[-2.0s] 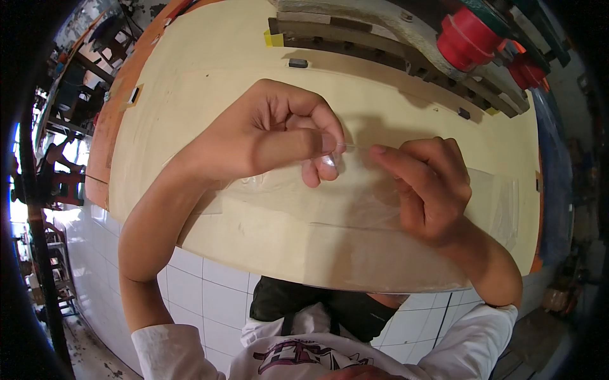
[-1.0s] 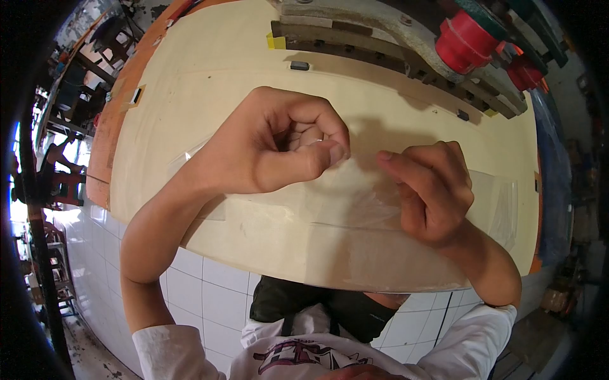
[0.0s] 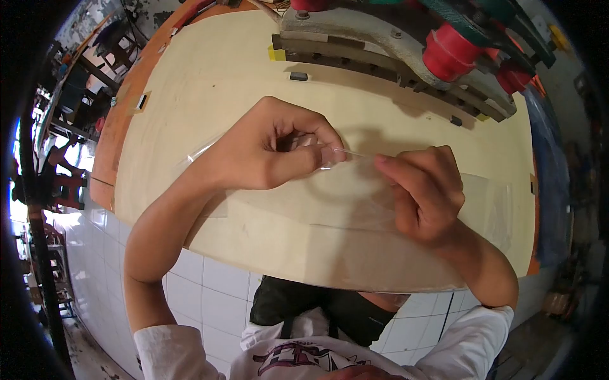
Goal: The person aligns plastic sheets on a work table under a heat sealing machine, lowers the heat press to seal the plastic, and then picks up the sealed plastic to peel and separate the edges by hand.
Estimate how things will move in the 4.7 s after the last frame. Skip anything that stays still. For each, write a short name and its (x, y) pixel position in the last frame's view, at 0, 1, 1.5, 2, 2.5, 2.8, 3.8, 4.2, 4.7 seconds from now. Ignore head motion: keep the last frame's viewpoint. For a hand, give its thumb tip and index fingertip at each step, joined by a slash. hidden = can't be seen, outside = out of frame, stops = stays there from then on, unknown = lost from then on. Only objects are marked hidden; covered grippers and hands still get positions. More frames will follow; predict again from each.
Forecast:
clear plastic sheet: (345, 226) (352, 230) (374, 241) (374, 245) (351, 238) (336, 237) (342, 234) stops
right hand: (398, 182)/(381, 160) (397, 184)/(383, 159) (399, 181)/(390, 165) (396, 185)/(394, 167) (398, 183)/(388, 163) stops

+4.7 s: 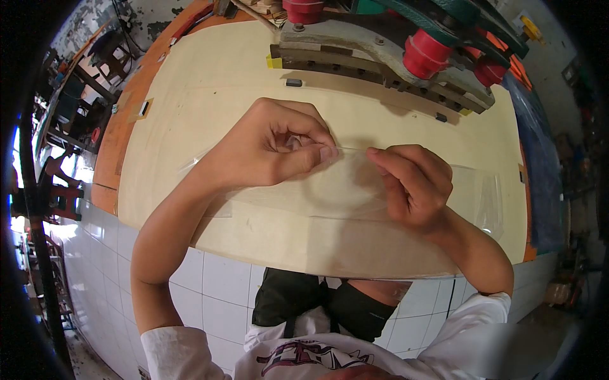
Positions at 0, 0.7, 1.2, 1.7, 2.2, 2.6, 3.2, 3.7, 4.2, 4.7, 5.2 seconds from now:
left hand: (321, 155)/(326, 155) (317, 147)/(320, 147) (314, 149)/(319, 149) (318, 148)/(320, 152) (315, 154)/(325, 154) (308, 159)/(324, 158) (308, 161)/(326, 159) (309, 161)/(327, 159) (317, 154)/(327, 150) (322, 157)/(330, 151) (325, 160)/(325, 153)

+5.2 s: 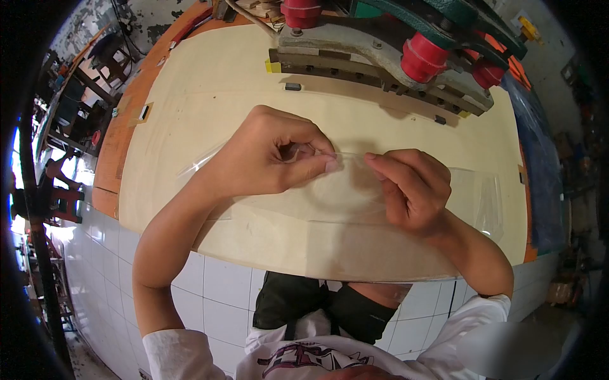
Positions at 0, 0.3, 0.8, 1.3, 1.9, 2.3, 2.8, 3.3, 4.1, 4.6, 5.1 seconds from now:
left hand: (324, 164)/(324, 157) (325, 160)/(323, 156) (326, 164)/(331, 146) (327, 162)/(329, 148) (325, 160)/(326, 150) (327, 170)/(332, 153) (328, 164)/(328, 155) (326, 161)/(328, 154) (323, 164)/(327, 157) (327, 166)/(327, 158) (317, 178)/(327, 167)

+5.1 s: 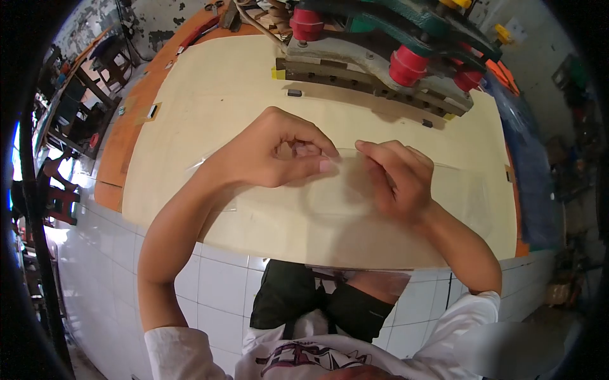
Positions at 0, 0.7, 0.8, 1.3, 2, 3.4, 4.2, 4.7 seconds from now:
clear plastic sheet: (343, 215) (352, 218) (350, 220) (347, 217) (361, 209) (368, 203) stops
left hand: (319, 166)/(326, 158) (283, 144)/(285, 144) (261, 142)/(264, 141) (252, 138)/(250, 110) (402, 169)/(397, 165) (396, 173)/(396, 167) stops
right hand: (370, 163)/(363, 151) (435, 182)/(439, 187) (449, 193)/(449, 197) (435, 169)/(434, 176) (421, 172)/(416, 166) stops

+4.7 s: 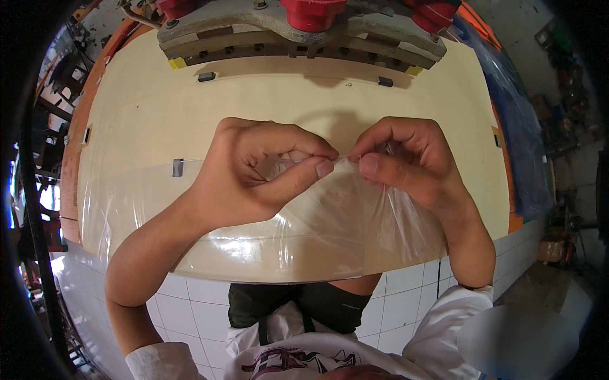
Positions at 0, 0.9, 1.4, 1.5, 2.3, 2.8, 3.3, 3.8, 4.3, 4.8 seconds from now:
clear plastic sheet: (276, 220) (276, 222) (275, 224) (274, 224) (273, 223) (273, 223) (271, 228) (296, 247) (324, 261) (332, 260)
left hand: (320, 170)/(323, 160) (321, 170)/(324, 162) (323, 175)/(326, 164) (323, 174)/(325, 163) (322, 172)/(325, 161) (321, 170)/(323, 159) (319, 170)/(319, 161) (333, 167)/(339, 161) (351, 166)/(371, 155) (355, 177)/(373, 166)
right hand: (362, 164)/(354, 158) (361, 166)/(354, 162) (364, 171)/(355, 165) (364, 172)/(355, 166) (366, 166)/(356, 163) (364, 161)/(355, 161) (358, 168)/(356, 165) (379, 169)/(380, 166) (415, 188)/(410, 188) (418, 190)/(411, 190)

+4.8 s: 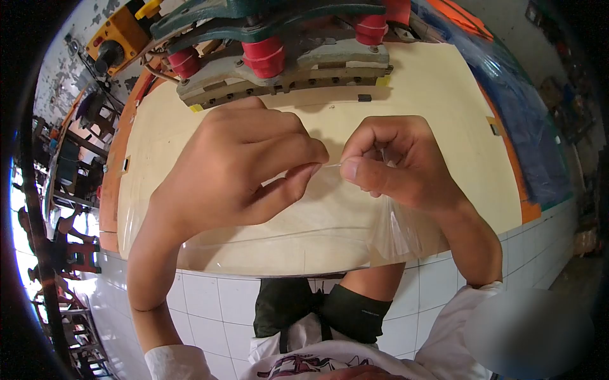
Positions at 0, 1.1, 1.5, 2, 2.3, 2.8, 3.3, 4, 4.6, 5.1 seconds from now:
clear plastic sheet: (285, 226) (288, 228) (288, 229) (287, 231) (286, 233) (287, 232) (286, 234) (273, 232) (265, 220) (261, 213)
left hand: (296, 167)/(306, 158) (295, 166)/(306, 158) (298, 162)/(309, 154) (293, 168)/(308, 156) (294, 173)/(305, 166) (293, 171)/(301, 164) (291, 160)/(301, 157) (290, 126)/(298, 138) (261, 167)/(259, 165) (250, 160)/(247, 172)
right hand: (347, 170)/(349, 173) (346, 171)/(347, 174) (341, 174)/(340, 177) (339, 176)/(338, 177) (338, 178)/(338, 178) (342, 178)/(340, 178) (332, 182)/(335, 185) (346, 162)/(350, 165) (404, 115)/(406, 122) (382, 118)/(382, 132)

